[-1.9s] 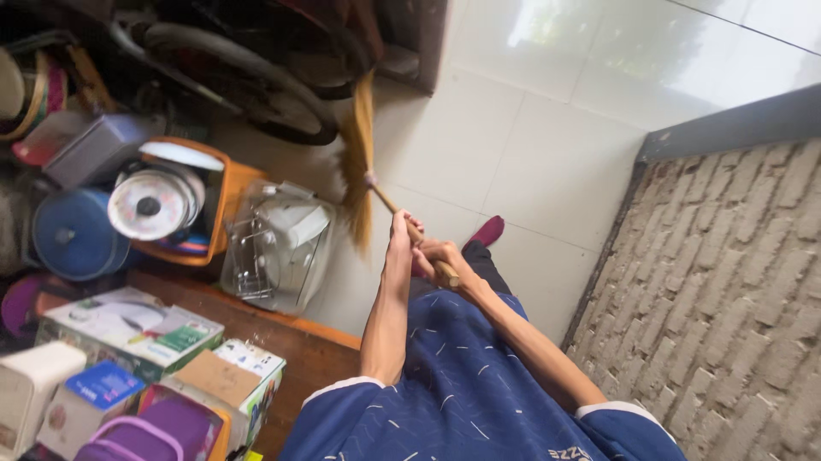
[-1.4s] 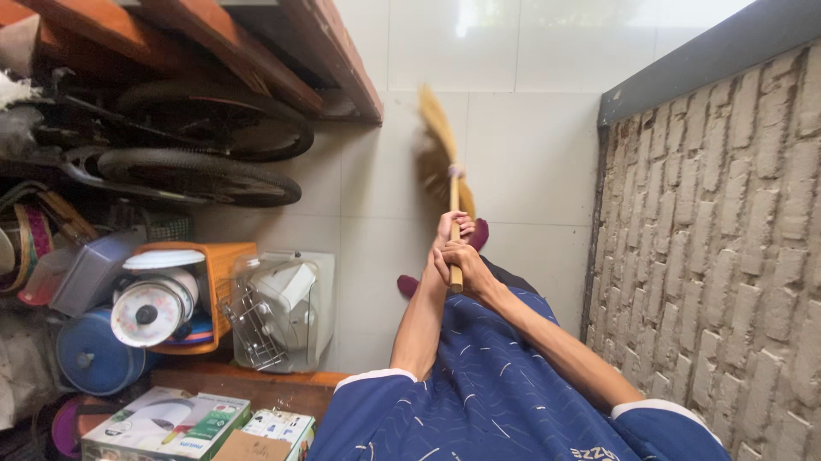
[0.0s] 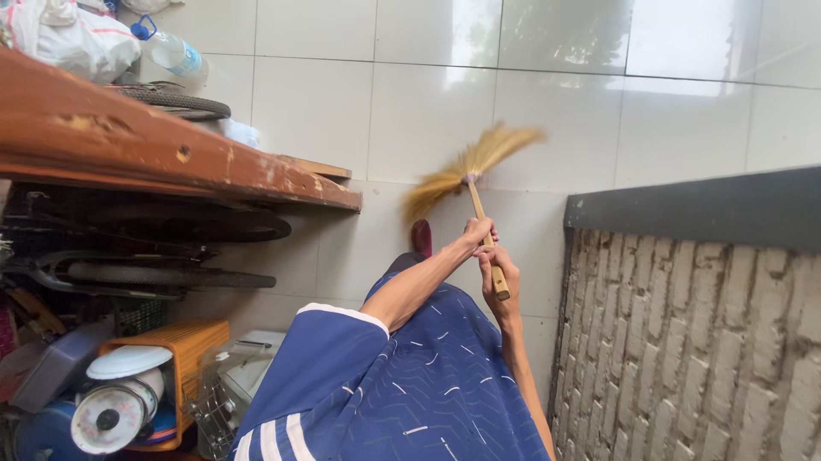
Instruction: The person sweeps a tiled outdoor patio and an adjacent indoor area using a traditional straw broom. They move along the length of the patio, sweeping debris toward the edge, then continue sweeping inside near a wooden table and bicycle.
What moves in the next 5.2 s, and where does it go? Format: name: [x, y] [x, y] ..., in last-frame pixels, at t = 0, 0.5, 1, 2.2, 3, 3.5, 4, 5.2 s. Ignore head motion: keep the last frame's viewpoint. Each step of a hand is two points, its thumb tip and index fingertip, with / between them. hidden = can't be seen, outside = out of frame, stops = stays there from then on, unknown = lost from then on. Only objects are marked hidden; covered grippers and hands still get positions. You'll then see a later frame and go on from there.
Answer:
straw broom with wooden handle: [472, 181] [398, 152] [466, 56] outside outside outside outside outside
left hand: [494, 224]/[496, 228] [468, 171]/[469, 174] [497, 104]/[489, 114] outside outside outside outside outside
right hand: [481, 256]/[480, 261] [500, 165]/[492, 182] [481, 120]/[490, 127] outside outside outside outside outside

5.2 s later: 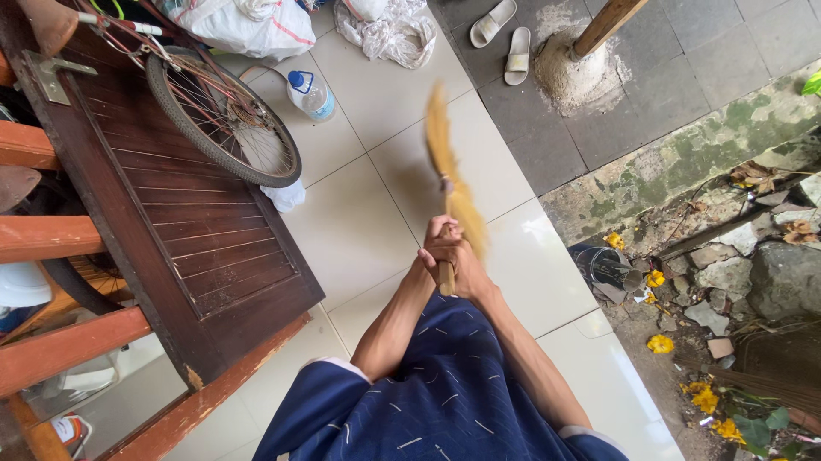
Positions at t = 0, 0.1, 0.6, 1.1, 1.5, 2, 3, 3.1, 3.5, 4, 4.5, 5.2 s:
straw broom with wooden handle: [448, 186] [416, 193] [390, 219] [489, 158] [398, 159] [483, 103] [421, 122] [438, 101] [493, 47] [369, 107] [437, 84] [563, 271]
left hand: [451, 222]/[448, 228] [435, 222]/[433, 229] [427, 235]/[423, 239] [479, 210]/[471, 218] [434, 195]/[429, 200] [475, 159]/[479, 163] [447, 152]/[446, 158] [456, 144]/[454, 152] [487, 129]/[479, 135] [402, 162]/[398, 166] [426, 140]/[414, 142] [504, 250]/[495, 245]
right hand: [423, 253]/[430, 261] [417, 250]/[423, 261] [412, 255]/[416, 266] [432, 244]/[440, 255] [433, 203]/[444, 217] [456, 177]/[461, 185] [450, 150]/[456, 162] [449, 151]/[455, 163] [449, 143]/[454, 157] [385, 162]/[397, 176] [368, 142]/[373, 158] [458, 195]/[452, 209]

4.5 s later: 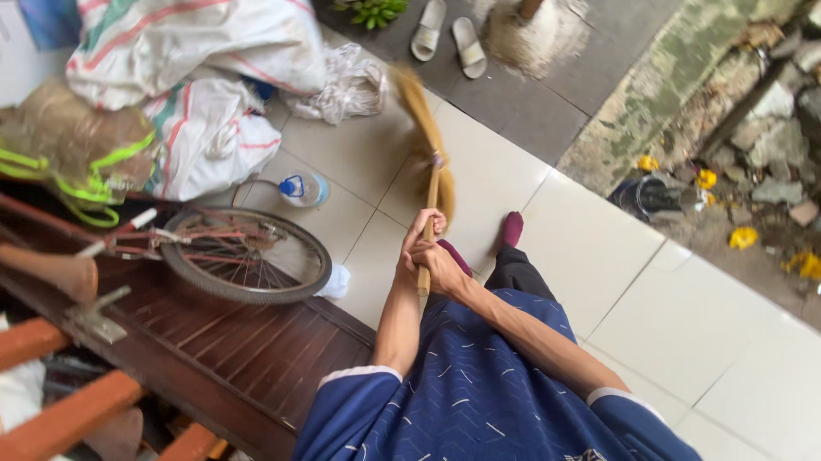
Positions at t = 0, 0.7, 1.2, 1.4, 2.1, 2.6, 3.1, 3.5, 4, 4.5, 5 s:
straw broom with wooden handle: [436, 161] [652, 285] [653, 281] [689, 269] outside outside outside outside outside outside outside
left hand: [446, 207]/[436, 216] [577, 282]/[566, 281] [606, 289]/[602, 292] [628, 292]/[627, 293] [693, 414]/[682, 436] [741, 355]/[738, 348] [743, 427]/[742, 419] outside [772, 428]/[770, 426] outside outside
right hand: [407, 258]/[419, 269] [518, 271]/[518, 284] [647, 324]/[631, 334] [704, 367]/[679, 376] [765, 448]/[733, 447] outside/[805, 415] outside outside outside outside outside

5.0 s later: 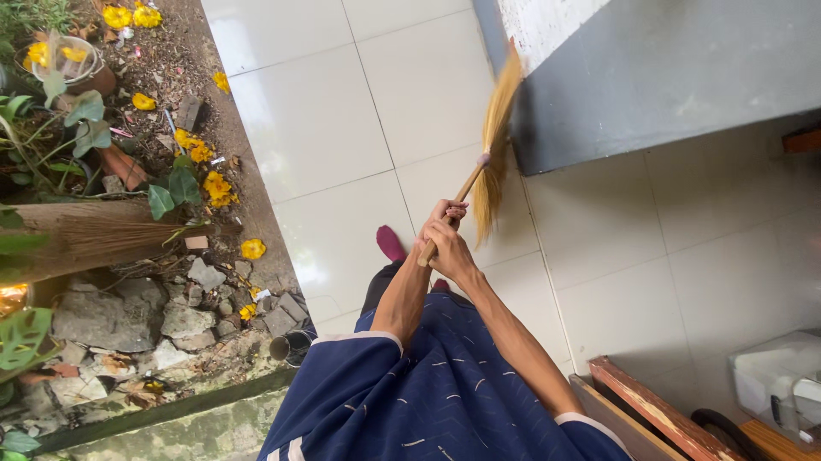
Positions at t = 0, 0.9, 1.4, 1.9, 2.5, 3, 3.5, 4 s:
straw broom with wooden handle: [484, 161] [301, 167] [470, 61] [374, 66] [321, 15] outside outside outside
left hand: [461, 199]/[461, 203] [363, 191]/[358, 198] [448, 118]/[437, 125] [405, 105]/[403, 110] [372, 87]/[374, 93] [393, 27]/[400, 34] [289, 32]/[294, 28] outside
right hand: [418, 243]/[433, 244] [358, 192]/[359, 203] [392, 128]/[403, 139] [405, 101]/[410, 108] [369, 75]/[379, 85] [342, 25]/[355, 35] outside outside

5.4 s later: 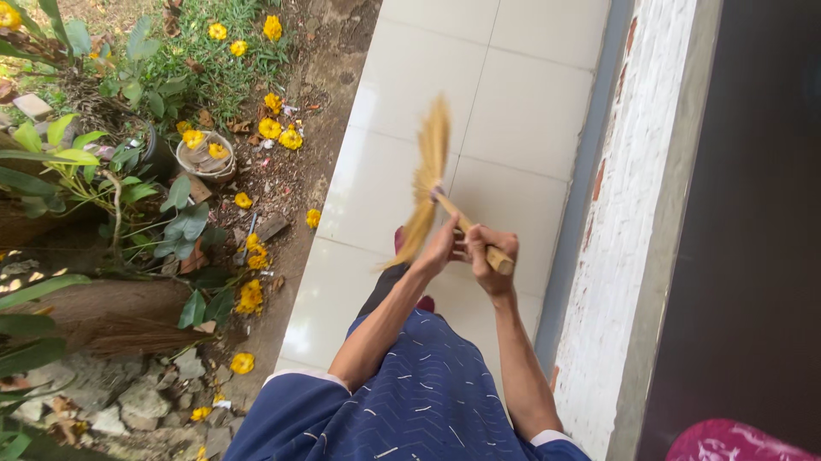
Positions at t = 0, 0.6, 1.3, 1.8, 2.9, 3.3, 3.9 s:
straw broom with wooden handle: [437, 193] [464, 69] [371, 52] [335, 228] [326, 337] [324, 342] [306, 344]
left hand: [454, 216]/[473, 230] [452, 143]/[451, 146] [387, 67]/[395, 73] [342, 196]/[357, 195] [337, 294]/[347, 293] [329, 303]/[339, 302] [306, 304]/[315, 303]
right hand: [472, 229]/[470, 245] [625, 69]/[619, 87] outside/[689, 29] [483, 17]/[476, 35] [420, 153]/[428, 159] [417, 154]/[418, 158] [387, 154]/[391, 157]

